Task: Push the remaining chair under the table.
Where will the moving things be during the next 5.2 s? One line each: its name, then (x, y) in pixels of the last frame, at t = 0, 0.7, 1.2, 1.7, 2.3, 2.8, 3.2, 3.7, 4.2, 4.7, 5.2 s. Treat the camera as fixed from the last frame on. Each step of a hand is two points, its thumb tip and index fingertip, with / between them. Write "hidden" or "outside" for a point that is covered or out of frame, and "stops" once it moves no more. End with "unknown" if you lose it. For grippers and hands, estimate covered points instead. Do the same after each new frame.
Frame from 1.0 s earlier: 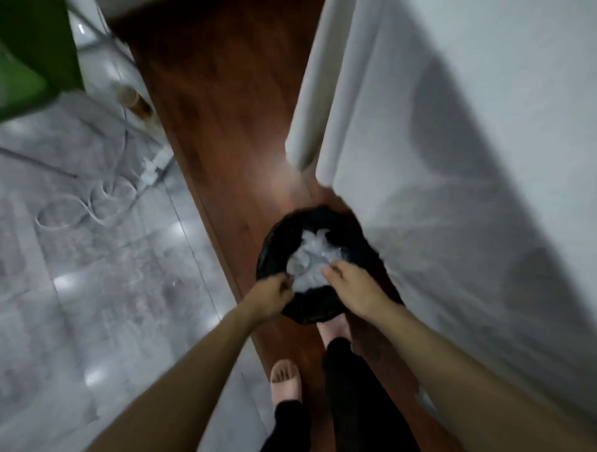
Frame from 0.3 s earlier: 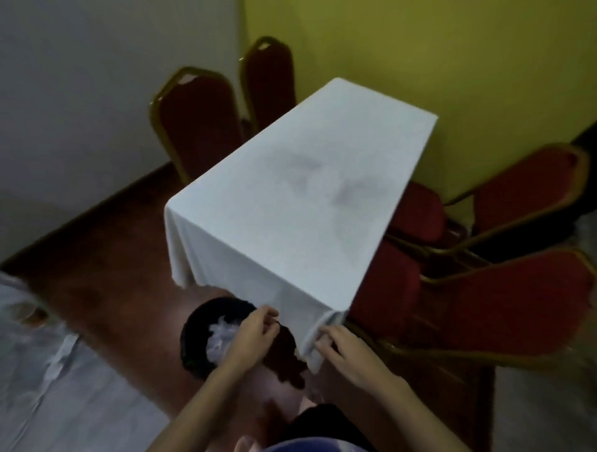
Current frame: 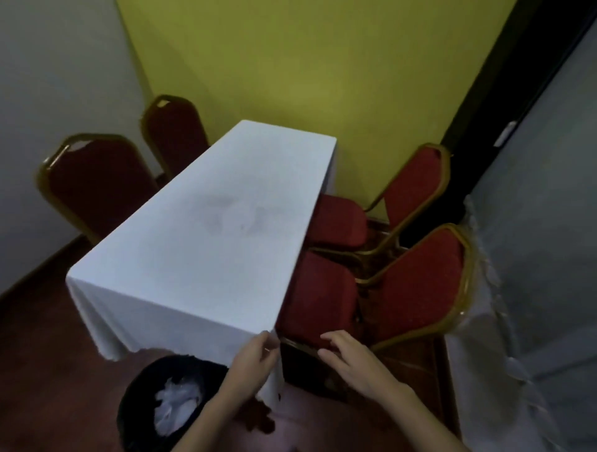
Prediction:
red padded chair with gold frame: (378, 298) (378, 298) (378, 291) (372, 293) (348, 285) (334, 278) stops
red padded chair with gold frame: (378, 216) (378, 216) (378, 216) (378, 216) (378, 216) (378, 216) (378, 216) (376, 207) (371, 210) (371, 209) (356, 204)
left hand: (276, 350)/(278, 344) (470, 290)/(470, 287) (494, 276)/(469, 248) (478, 281)/(450, 260) (444, 261)/(425, 256) (432, 248)/(411, 245) (435, 208)/(416, 208) (441, 173)/(430, 174) (450, 171)/(429, 168) (450, 173)/(429, 167) (424, 171)/(413, 166)
right hand: (320, 348)/(320, 332) (495, 270)/(482, 263) (490, 255)/(470, 235) (462, 254)/(452, 243) (433, 228)/(426, 229) (418, 220)/(409, 221) (421, 209)/(409, 205) (449, 151)/(438, 150) (439, 152)/(428, 152) (433, 160)/(428, 155) (418, 152)/(411, 151)

